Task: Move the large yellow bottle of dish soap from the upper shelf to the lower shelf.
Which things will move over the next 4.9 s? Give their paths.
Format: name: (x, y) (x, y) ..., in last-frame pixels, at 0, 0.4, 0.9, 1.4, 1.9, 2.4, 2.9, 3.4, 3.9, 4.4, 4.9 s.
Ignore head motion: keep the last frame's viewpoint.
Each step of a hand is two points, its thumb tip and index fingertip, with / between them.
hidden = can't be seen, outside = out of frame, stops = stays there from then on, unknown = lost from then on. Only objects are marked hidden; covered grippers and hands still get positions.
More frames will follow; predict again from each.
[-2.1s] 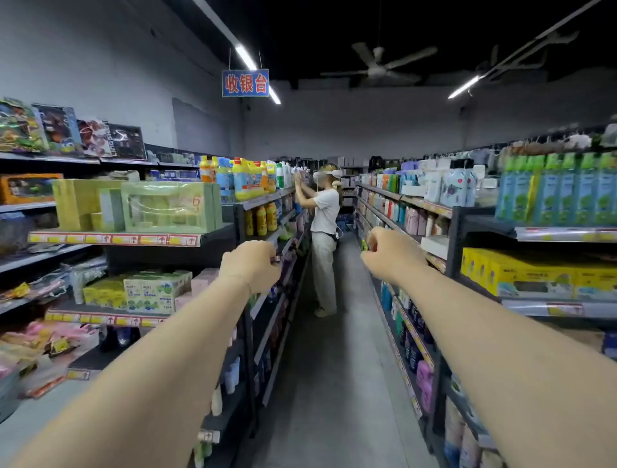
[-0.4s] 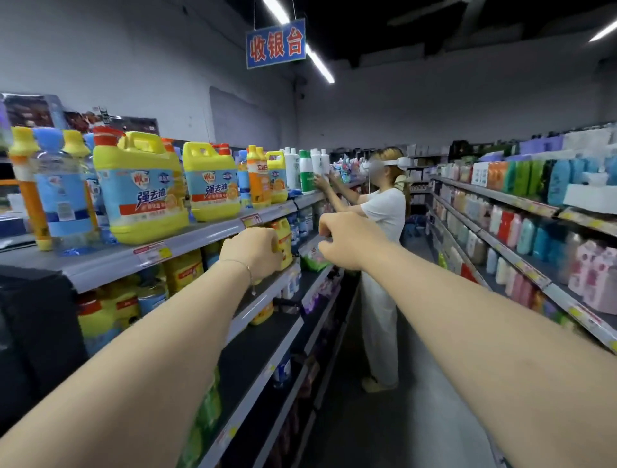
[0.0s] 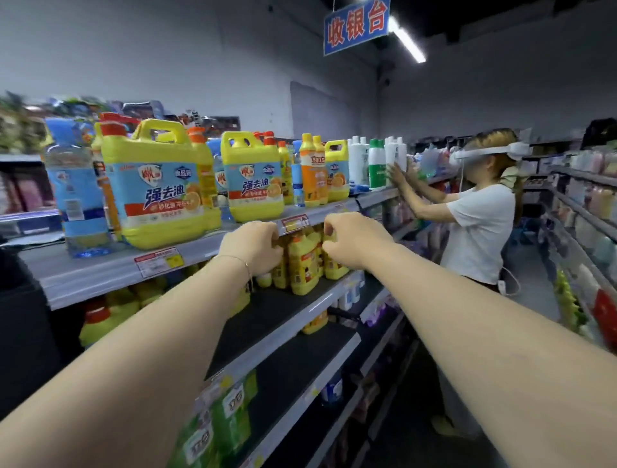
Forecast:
large yellow dish soap jug with blue label: (154, 185) (154, 185) (154, 185) (160, 182) (159, 182) (155, 169) (180, 162) (236, 185) (283, 223) (318, 249) (330, 256)
left hand: (279, 242)/(277, 235) (247, 225)/(239, 220) (145, 239)/(133, 237) (159, 209)/(122, 203) (171, 214)/(130, 201) (149, 187)/(130, 179) (172, 180)/(144, 170) (225, 200)/(197, 192) (275, 238)/(249, 229) (311, 269)/(285, 260) (320, 278)/(302, 271)
right hand: (325, 240)/(327, 235) (285, 221)/(283, 216) (219, 224)/(216, 220) (190, 203)/(199, 196) (176, 197)/(185, 191) (173, 184)/(179, 185) (196, 183)/(202, 183) (244, 209)/(253, 209) (290, 243)/(293, 233) (324, 268)/(322, 253) (331, 275)/(324, 266)

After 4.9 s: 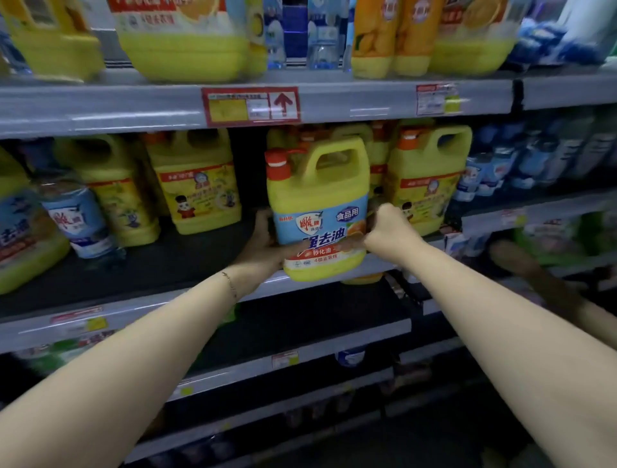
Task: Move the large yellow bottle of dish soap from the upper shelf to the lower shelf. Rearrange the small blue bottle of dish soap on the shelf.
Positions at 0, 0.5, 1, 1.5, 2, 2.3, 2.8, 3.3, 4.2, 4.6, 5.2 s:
large yellow dish soap jug with blue label: (320, 212) (326, 193) (328, 192) (329, 204) stops
left hand: (309, 241)/(287, 213) (310, 226)/(298, 198) (314, 220)/(297, 192) (297, 232)/(280, 226) (208, 179)/(195, 170) outside outside outside outside outside outside
right hand: (329, 247)/(345, 219) (339, 226)/(355, 196) (338, 220)/(352, 195) (330, 229)/(340, 221) (198, 160)/(221, 160) (18, 82)/(57, 88) outside outside outside outside outside

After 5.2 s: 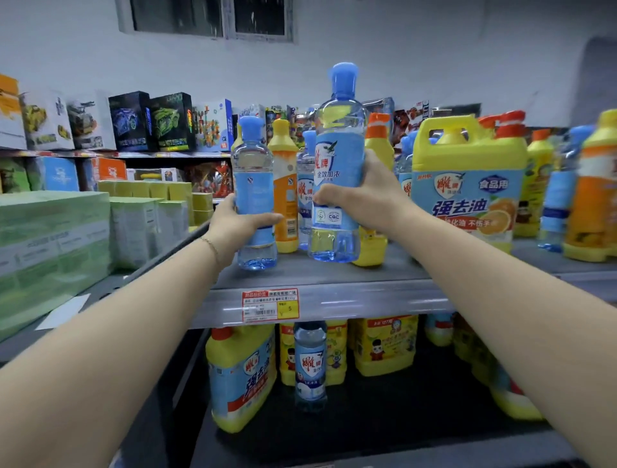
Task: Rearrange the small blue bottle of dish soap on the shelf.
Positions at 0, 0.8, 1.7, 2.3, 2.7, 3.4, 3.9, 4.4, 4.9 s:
small clear blue dish soap bottle: (255, 195) (489, 153) (549, 188) (552, 190) (566, 178) stops
small clear blue dish soap bottle: (338, 166) (571, 167) outside outside outside outside outside outside outside
slim orange dish soap bottle: (594, 188) (594, 188) (594, 188) (594, 188) (591, 185) (604, 187) outside outside outside
left hand: (285, 213)/(260, 197) (517, 188)/(495, 171) (573, 208)/(529, 191) (551, 197)/(522, 180) outside/(579, 195) (612, 216)/(578, 195) outside/(575, 197) (616, 233)/(570, 208) (593, 229)/(566, 213)
right hand: (311, 196)/(336, 164) (537, 174)/(537, 168) outside outside outside outside (606, 201)/outside (599, 201)/outside outside

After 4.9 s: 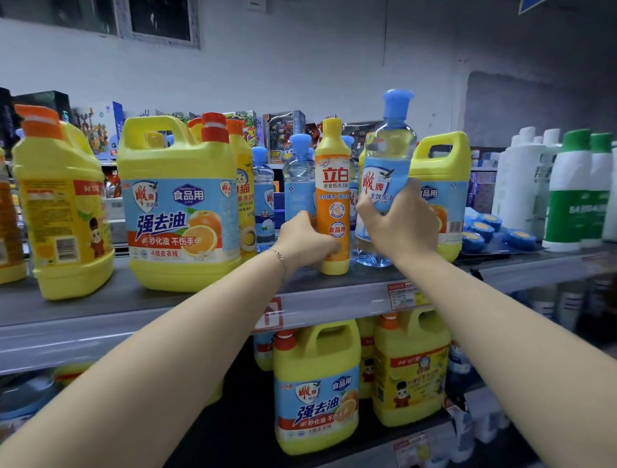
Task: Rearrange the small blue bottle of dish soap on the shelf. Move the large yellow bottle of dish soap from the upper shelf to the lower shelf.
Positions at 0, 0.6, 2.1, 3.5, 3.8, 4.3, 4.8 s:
large yellow dish soap jug with blue label: (180, 205) (180, 205) (180, 205) (166, 159) (174, 186) (118, 211) outside
small clear blue dish soap bottle: (300, 188) (300, 200) (219, 205) hidden hidden hidden (219, 239)
small clear blue dish soap bottle: (386, 178) (356, 182) (269, 202) (274, 212) stops
left hand: (341, 242)/(324, 225) (322, 227)/(295, 216) (233, 252)/(215, 243) (157, 236)/(125, 175) (160, 282)/(144, 211) (93, 331)/(55, 246) outside
right hand: (363, 192)/(397, 189) (334, 192)/(359, 190) (243, 217)/(284, 224) (163, 175)/(189, 165) (194, 191)/(196, 191) (123, 210)/(154, 208) outside/(69, 303)

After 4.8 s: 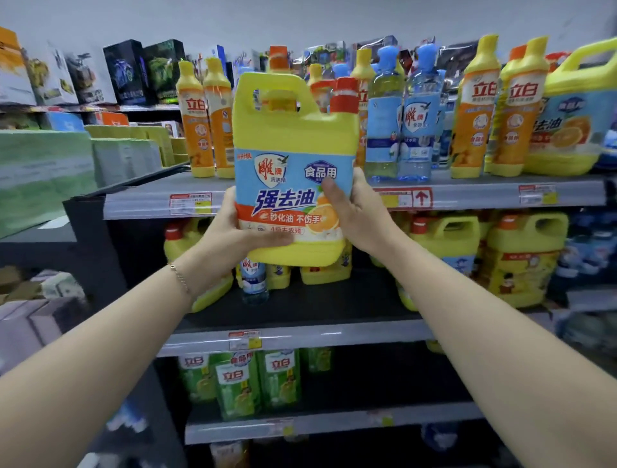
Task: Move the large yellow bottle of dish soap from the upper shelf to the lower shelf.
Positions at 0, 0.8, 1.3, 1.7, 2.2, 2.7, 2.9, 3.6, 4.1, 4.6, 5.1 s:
large yellow dish soap jug with blue label: (445, 251) (445, 251) (445, 251) (445, 251) (445, 251) (445, 251) (447, 253) (447, 251) (452, 247) (457, 248) (444, 265)
large yellow dish soap jug with blue label: (294, 174) (339, 265) (343, 265) (355, 264) (366, 267) (373, 264) (367, 258) (373, 243) (365, 245) stops
yellow dish soap jug with cartoon label: hidden hidden hidden hidden hidden hidden hidden hidden (406, 240) (394, 257) (352, 264)
left hand: (293, 241)/(268, 191) (324, 306)/(312, 275) (334, 303)/(316, 272) (342, 299)/(327, 263) (349, 299)/(335, 270) (370, 297)/(346, 263) (367, 288)/(339, 262) (366, 266)/(357, 256) (413, 259)/(407, 250) (392, 273)/(376, 259) (334, 286)/(325, 270)
right hand: (318, 172)/(330, 168) (359, 280)/(361, 259) (360, 277)/(364, 256) (370, 270)/(376, 269) (429, 268)/(429, 285) (427, 272)/(430, 285) (418, 275)/(422, 282) (387, 278)/(391, 275) (421, 288)/(420, 281) (415, 279)/(421, 276) (356, 283)/(368, 263)

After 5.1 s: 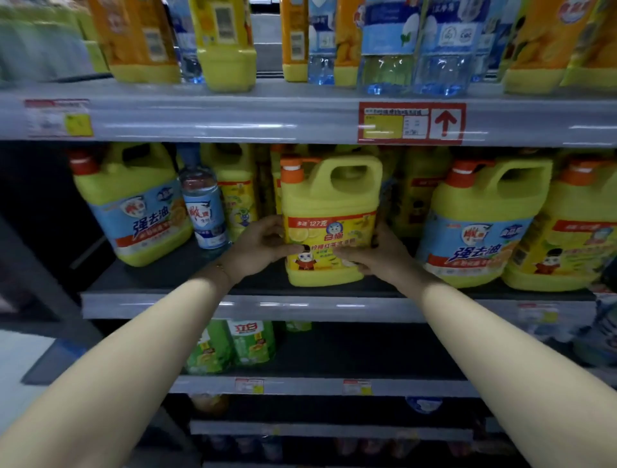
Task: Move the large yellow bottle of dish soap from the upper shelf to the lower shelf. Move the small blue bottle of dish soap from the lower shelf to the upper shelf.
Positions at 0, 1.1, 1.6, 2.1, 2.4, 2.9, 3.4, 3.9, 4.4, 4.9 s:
yellow dish soap jug with cartoon label: (330, 222) (240, 210) (250, 230) stops
small clear blue dish soap bottle: (202, 205) (192, 194) (159, 227) (85, 123) (214, 1) outside outside outside outside outside
left hand: (304, 250)/(297, 225) (221, 228)/(197, 206) (183, 253)/(162, 223) (123, 205)/(108, 130) (250, 115)/(226, 27) outside outside outside (351, 14)/outside outside
right hand: (332, 249)/(356, 220) (264, 249)/(278, 257) (179, 248)/(198, 216) (103, 187)/(107, 137) (229, 50)/(208, 25) outside outside outside outside/(431, 10) (333, 12)/(344, 17)

